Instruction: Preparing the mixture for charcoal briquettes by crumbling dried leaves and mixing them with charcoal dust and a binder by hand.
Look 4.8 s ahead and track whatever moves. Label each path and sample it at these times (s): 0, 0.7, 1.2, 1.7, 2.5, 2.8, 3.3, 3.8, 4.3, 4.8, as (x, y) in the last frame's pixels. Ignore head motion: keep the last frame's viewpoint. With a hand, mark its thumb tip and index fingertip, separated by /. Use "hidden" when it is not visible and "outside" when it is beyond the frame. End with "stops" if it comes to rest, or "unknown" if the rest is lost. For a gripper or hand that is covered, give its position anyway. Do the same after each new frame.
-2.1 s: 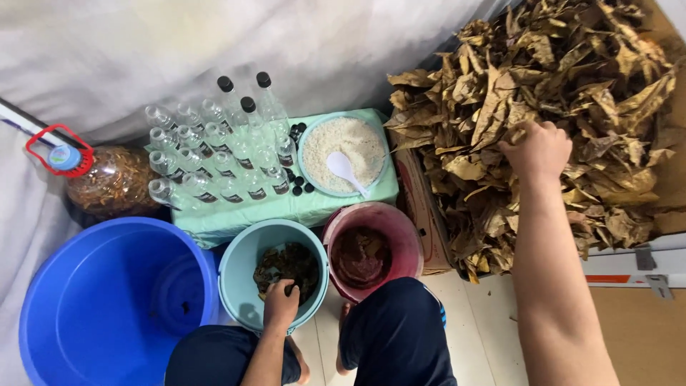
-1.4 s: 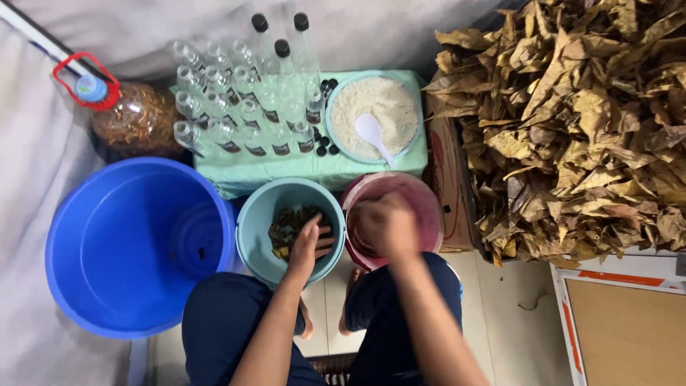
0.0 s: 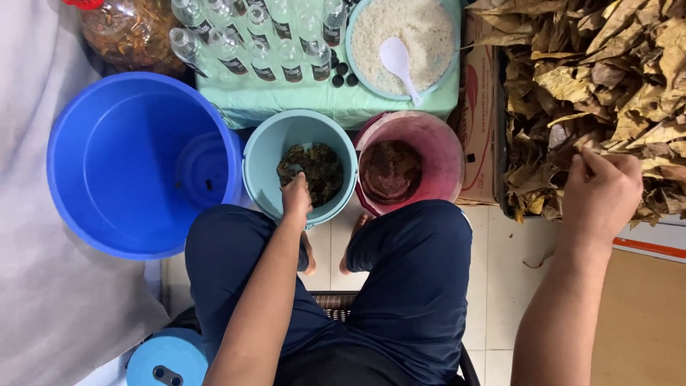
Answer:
pale yellow dried leaf: (596, 149) (606, 165) (351, 156) (309, 181) hidden hidden hidden hidden hidden hidden
left hand: (301, 174)/(306, 188) (309, 176)/(317, 186) (319, 161)/(337, 165) (312, 163)/(319, 169) (309, 166)/(318, 193) (317, 177)/(325, 176) (322, 178)/(323, 188) (320, 184)/(320, 206) stops
right hand: (583, 157)/(592, 145) (584, 168)/(586, 163) (355, 186)/(354, 183) (309, 185)/(308, 181) (550, 174)/(566, 159) (560, 161)/(567, 154) (576, 159)/(581, 161) (555, 141)/(585, 143) (570, 164)/(577, 162) (597, 143)/(599, 136)

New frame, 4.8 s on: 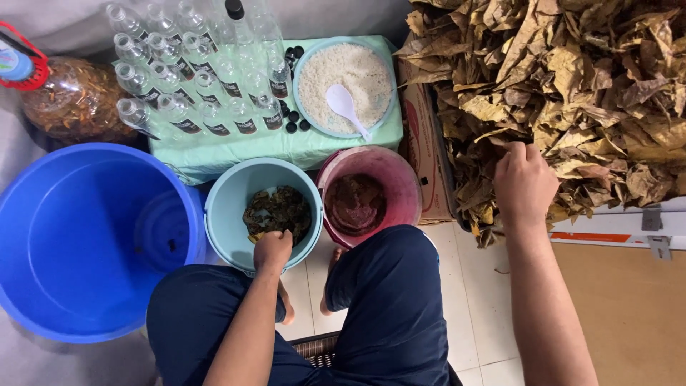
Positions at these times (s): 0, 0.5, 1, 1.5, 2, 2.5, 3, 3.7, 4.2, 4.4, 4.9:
small brown leaf piece: hidden hidden (506, 162) (453, 164) (292, 198) (253, 217) hidden hidden hidden hidden hidden
left hand: (284, 228)/(286, 249) (283, 228)/(285, 248) (284, 228)/(285, 247) (282, 225)/(287, 244) (268, 208)/(286, 219) (246, 209)/(261, 211) (252, 211)/(262, 220) (238, 210)/(238, 210) (226, 209)/(220, 204) (247, 217)/(250, 212) (248, 225)/(261, 223)
right hand: (513, 156)/(513, 150) (505, 176)/(512, 169) (521, 160)/(509, 158) (462, 175)/(454, 165) (299, 202)/(288, 201) (257, 220)/(256, 212) (251, 228)/(242, 210) (268, 213)/(255, 213) (264, 229)/(252, 227) (272, 224)/(269, 230) (269, 219)/(264, 220)

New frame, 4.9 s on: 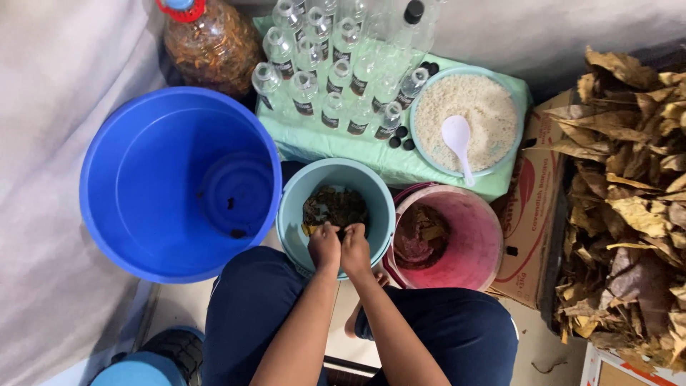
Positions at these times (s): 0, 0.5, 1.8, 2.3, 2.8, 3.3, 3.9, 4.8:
yellow dried leaf: hidden hidden hidden outside (578, 241) (387, 229) hidden hidden
brown dried leaf fragment: hidden hidden hidden hidden hidden (503, 186) (503, 186) (517, 191)
left hand: (327, 226)/(339, 229) (334, 230)/(338, 229) (343, 249)/(345, 249) (342, 248)/(344, 247) (364, 244)/(363, 241) (396, 222)/(410, 228) (355, 239)/(349, 231) (359, 230)/(363, 239)
right hand: (354, 231)/(347, 229) (350, 236)/(364, 207) (674, 276)/outside (683, 256)/outside (593, 264)/(596, 265) (403, 281)/(405, 272) (483, 191)/(516, 189) (510, 197)/(513, 196)

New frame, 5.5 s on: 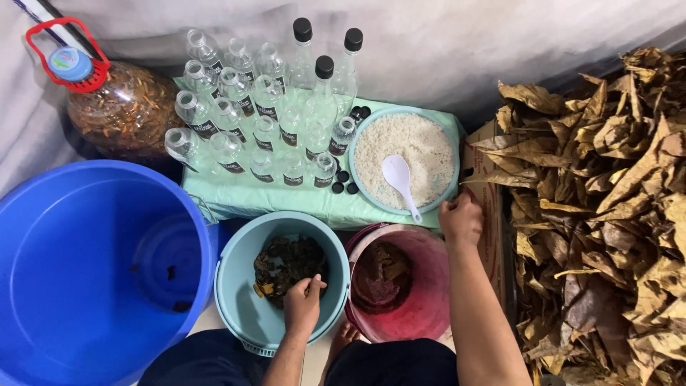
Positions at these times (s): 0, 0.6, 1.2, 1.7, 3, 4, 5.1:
brown dried leaf fragment: (451, 204) (447, 223) hidden hidden hidden hidden hidden
tan dried leaf: hidden hidden (501, 150) (498, 150) (301, 286) hidden hidden
left hand: (319, 279)/(326, 293) (324, 284)/(330, 298) (327, 282)/(331, 299) (327, 281)/(332, 298) (281, 263)/(316, 273) (281, 260)/(290, 258) (282, 261)/(290, 254)
right hand: (449, 205)/(456, 210) (456, 213)/(464, 233) (501, 190)/(502, 169) (502, 182)/(512, 180) (303, 271)/(313, 275) (288, 273)/(280, 264) (310, 266)/(292, 288)

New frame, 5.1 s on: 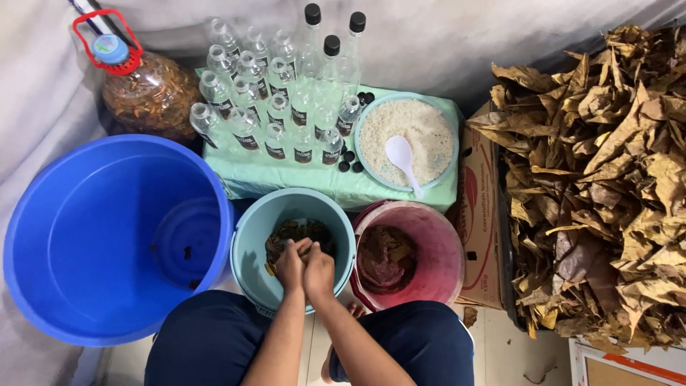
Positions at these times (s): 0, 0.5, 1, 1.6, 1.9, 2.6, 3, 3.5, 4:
narrow brown dried leaf: hidden hidden hidden hidden hidden hidden (525, 154) (416, 215) (302, 229)
left hand: (294, 241)/(301, 236) (293, 257)/(299, 259) (295, 260)/(298, 258) (307, 266)/(310, 262) (311, 265)/(314, 262) (312, 263)/(316, 259) (314, 263)/(316, 259) (344, 247)/(334, 230) (302, 240)/(301, 230)
right hand: (320, 245)/(303, 265) (318, 259)/(317, 237) (312, 260)/(312, 245) (401, 198)/(415, 179) (515, 146)/(522, 137) (541, 150)/(540, 155) (542, 151)/(531, 167) (417, 226)/(415, 214) (360, 235)/(354, 218)

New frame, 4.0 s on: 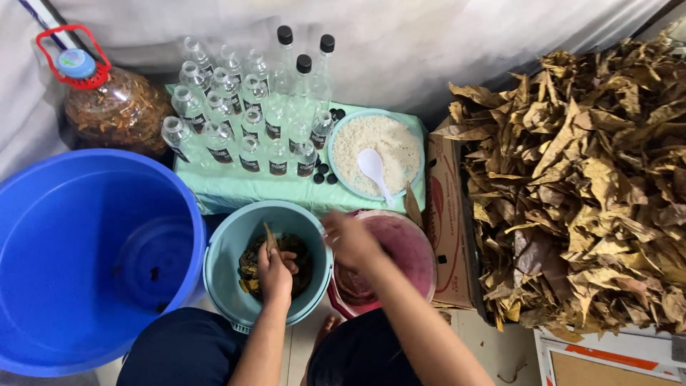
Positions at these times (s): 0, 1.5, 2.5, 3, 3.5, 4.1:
narrow brown dried leaf: (271, 240) (286, 276) hidden hidden hidden hidden
pointed brown dried leaf: (413, 206) (289, 246) hidden hidden hidden hidden
long dark brown dried leaf: hidden hidden hidden (546, 245) (500, 252) (548, 260)
left hand: (272, 250)/(270, 241) (273, 237)/(298, 244) (277, 273)/(284, 271) stops
right hand: (328, 241)/(321, 226) (284, 259)/(285, 257) (512, 257)/(537, 253) (553, 268)/(561, 264) (508, 290)/(513, 285) (588, 296)/(598, 293)

